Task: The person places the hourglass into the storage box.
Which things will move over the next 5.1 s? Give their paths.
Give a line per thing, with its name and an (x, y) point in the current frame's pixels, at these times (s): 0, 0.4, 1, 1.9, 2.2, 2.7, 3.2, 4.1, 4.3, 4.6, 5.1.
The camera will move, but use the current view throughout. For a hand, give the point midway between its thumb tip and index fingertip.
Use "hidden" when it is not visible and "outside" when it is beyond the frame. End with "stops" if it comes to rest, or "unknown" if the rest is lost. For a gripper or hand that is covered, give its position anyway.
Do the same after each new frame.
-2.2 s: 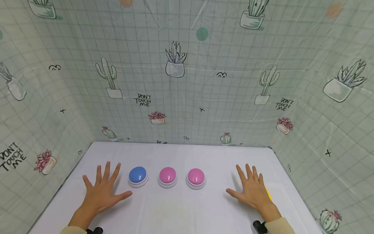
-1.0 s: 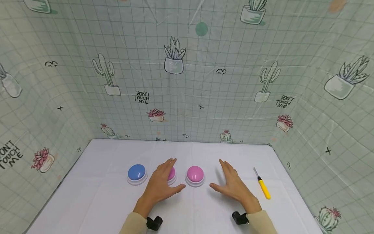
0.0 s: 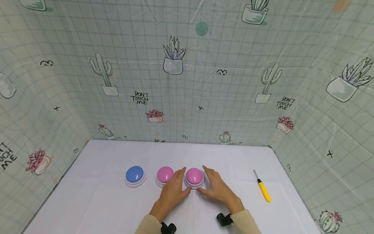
pink push button with white base: (194, 177) (194, 177) (195, 178) (195, 182) (195, 184) (194, 187) stops
left hand: (189, 176) (189, 176) (190, 178) (190, 182) (191, 184) (190, 189) stops
right hand: (201, 176) (201, 177) (201, 178) (202, 182) (201, 184) (200, 188) (199, 189) (198, 191) (198, 189) (199, 186) (199, 185)

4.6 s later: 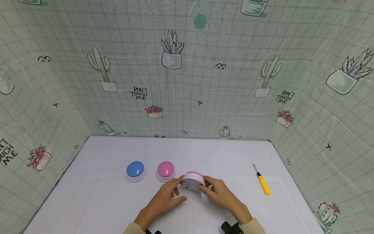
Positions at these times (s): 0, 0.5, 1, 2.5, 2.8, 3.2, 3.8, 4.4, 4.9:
pink push button with white base: (193, 181) (192, 183) (191, 183) (187, 182) (184, 183) stops
white battery cover: hidden (192, 180) (193, 179) (191, 187) (188, 188) (184, 189) stops
left hand: (188, 185) (188, 184) (190, 180) (187, 178) (186, 181) stops
right hand: (199, 181) (199, 180) (199, 182) (194, 177) (191, 179) (191, 181) stops

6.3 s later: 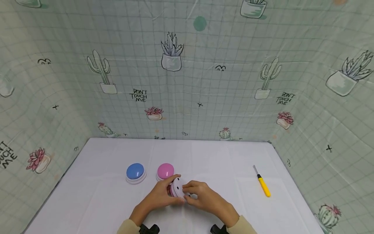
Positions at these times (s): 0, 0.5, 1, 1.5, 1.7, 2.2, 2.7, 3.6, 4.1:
white battery cover: (181, 193) (180, 190) (180, 189) (180, 186) (180, 187) (181, 184) (182, 185) (189, 181) (199, 181)
right hand: (185, 192) (184, 190) (183, 190) (184, 188) (183, 190) (184, 183) (185, 183) (192, 179) (201, 179)

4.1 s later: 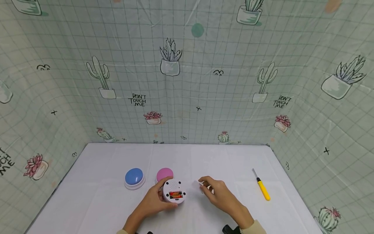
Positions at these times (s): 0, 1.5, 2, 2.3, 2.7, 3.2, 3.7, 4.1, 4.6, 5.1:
white battery cover: (198, 185) (223, 199) stops
right hand: (200, 183) (224, 193) (222, 195) (221, 196) (221, 196) (221, 197) (226, 190) (247, 177) (260, 175) (260, 181)

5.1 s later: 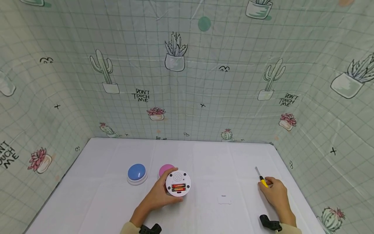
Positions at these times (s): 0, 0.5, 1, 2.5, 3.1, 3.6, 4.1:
yellow-handled screwdriver: (264, 182) (262, 183) (250, 179) (208, 187) (203, 190) stops
right hand: (263, 180) (261, 180) (248, 177) (205, 186) (201, 190) stops

